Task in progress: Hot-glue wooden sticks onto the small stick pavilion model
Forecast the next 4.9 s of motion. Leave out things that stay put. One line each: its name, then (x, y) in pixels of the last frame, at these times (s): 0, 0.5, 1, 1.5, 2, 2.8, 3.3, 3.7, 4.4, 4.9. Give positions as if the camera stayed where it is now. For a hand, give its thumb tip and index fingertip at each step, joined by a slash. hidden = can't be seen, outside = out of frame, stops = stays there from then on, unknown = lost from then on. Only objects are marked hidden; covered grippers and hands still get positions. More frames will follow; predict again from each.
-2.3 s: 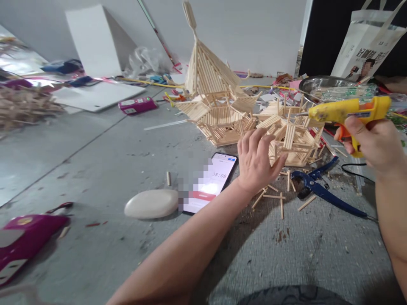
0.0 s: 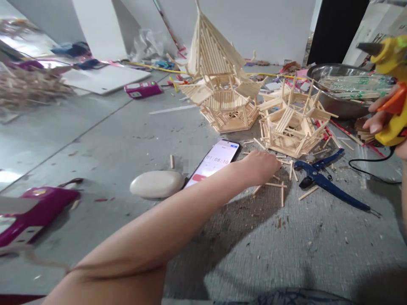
yellow hot glue gun: hidden (392, 91) (389, 93) (383, 100) (379, 103) (376, 104) stops
short wooden stick: hidden (288, 159) (288, 139) (288, 128) (288, 126) (288, 125) (288, 123) (289, 123) (289, 123) (291, 126)
left hand: (270, 175)/(272, 177) (281, 162)/(286, 164) (291, 150)/(294, 146) (290, 134)/(290, 145) (287, 132)/(288, 142) (288, 133)/(288, 140) (290, 133)/(286, 139) (289, 133)/(285, 140) (291, 137)/(287, 139) (290, 134)/(289, 140)

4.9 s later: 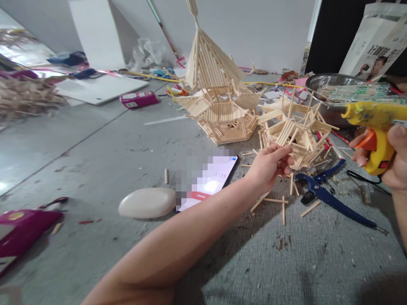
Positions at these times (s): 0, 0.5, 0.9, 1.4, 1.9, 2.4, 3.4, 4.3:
yellow hot glue gun: (378, 122) (365, 135) (362, 136) (361, 137) (360, 137) (359, 137) hidden (327, 132)
short wooden stick: (293, 139) (293, 149) (293, 150) (295, 152) (294, 152) (294, 152) (278, 139) (278, 140)
left hand: (292, 148)/(290, 154) (291, 157)/(290, 166) (291, 158)/(291, 169) (293, 161)/(291, 171) (293, 160)/(291, 171) (293, 160)/(291, 171) (278, 146)/(279, 158) (277, 146)/(280, 158)
right hand: (392, 126)/(370, 126) (366, 138)/(352, 140) (360, 140)/(348, 147) (360, 142)/(350, 154) (360, 142)/(351, 155) (359, 143)/(352, 157) unknown

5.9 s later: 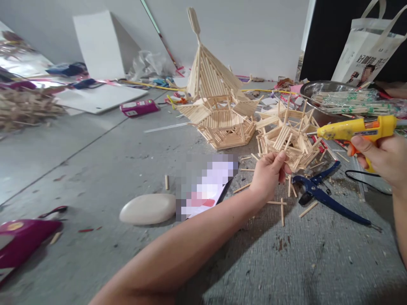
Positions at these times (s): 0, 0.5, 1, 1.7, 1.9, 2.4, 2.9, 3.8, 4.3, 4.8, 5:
yellow hot glue gun: hidden hidden (349, 136) (339, 112) (321, 101) (306, 98) (303, 98) (307, 91) (300, 103) stops

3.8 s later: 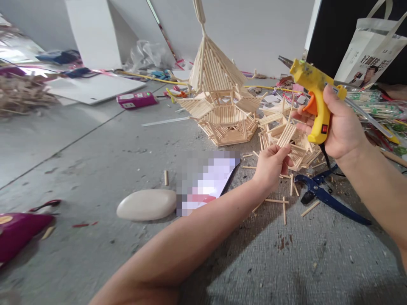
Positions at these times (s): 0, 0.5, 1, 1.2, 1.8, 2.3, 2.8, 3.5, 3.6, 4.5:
yellow hot glue gun: (316, 89) (308, 100) (307, 101) (307, 100) (315, 98) (310, 102) (316, 101) (313, 100) (313, 100) (379, 117)
left hand: (289, 145)/(288, 155) (290, 144)/(289, 155) (290, 145)/(288, 154) (290, 145)/(289, 154) (289, 144)/(289, 153) (288, 144)/(288, 153) (289, 145)/(288, 152) (288, 144)/(289, 152) (288, 144)/(289, 152) (278, 201)/(276, 199)
right hand: (327, 85)/(310, 94) (313, 97)/(302, 105) (313, 97)/(302, 104) (313, 96)/(303, 104) (323, 95)/(311, 103) (317, 96)/(306, 104) (324, 98)/(310, 105) (320, 97)/(306, 106) (321, 97)/(308, 106) (389, 123)/(366, 129)

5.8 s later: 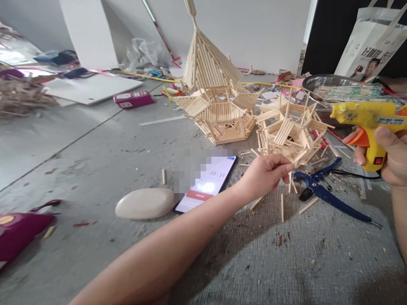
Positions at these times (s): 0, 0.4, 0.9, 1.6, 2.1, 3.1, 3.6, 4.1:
yellow hot glue gun: (368, 122) (357, 134) (352, 134) (352, 134) (352, 134) (352, 135) (351, 135) (338, 133)
short wooden stick: (298, 158) (289, 148) (291, 151) (293, 150) (293, 150) (293, 150) (293, 149) (285, 144)
left hand: (293, 167)/(291, 176) (289, 158)/(288, 165) (289, 160)/(290, 168) (288, 159)/(291, 169) (289, 159)/(291, 170) (291, 161)/(287, 170) (290, 161)/(287, 169) (286, 155)/(281, 164)
right hand: (375, 128)/(359, 132) (360, 140)/(347, 144) (354, 139)/(345, 144) (353, 139)/(343, 142) (354, 138)/(345, 144) (352, 139)/(346, 146) (352, 141)/(346, 149) (333, 143)/(339, 155)

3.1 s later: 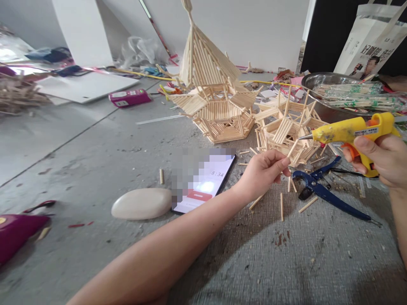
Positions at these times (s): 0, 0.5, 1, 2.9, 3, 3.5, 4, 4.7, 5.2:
yellow hot glue gun: (352, 133) (351, 133) (338, 132) hidden (360, 125) (356, 129) (345, 129) (331, 130) (330, 130)
short wooden stick: (292, 149) (292, 148) (285, 143) (286, 139) (289, 139) (290, 134) stops
left hand: (290, 160)/(286, 169) (289, 160)/(286, 168) (286, 154)/(280, 163) (287, 150)/(281, 162) (290, 148)/(283, 160) (292, 142)/(283, 154) (291, 140)/(282, 154) (291, 139)/(283, 153) (292, 144)/(285, 152)
right hand: (352, 138)/(345, 145) (352, 140)/(346, 148) (333, 142)/(338, 154) unknown

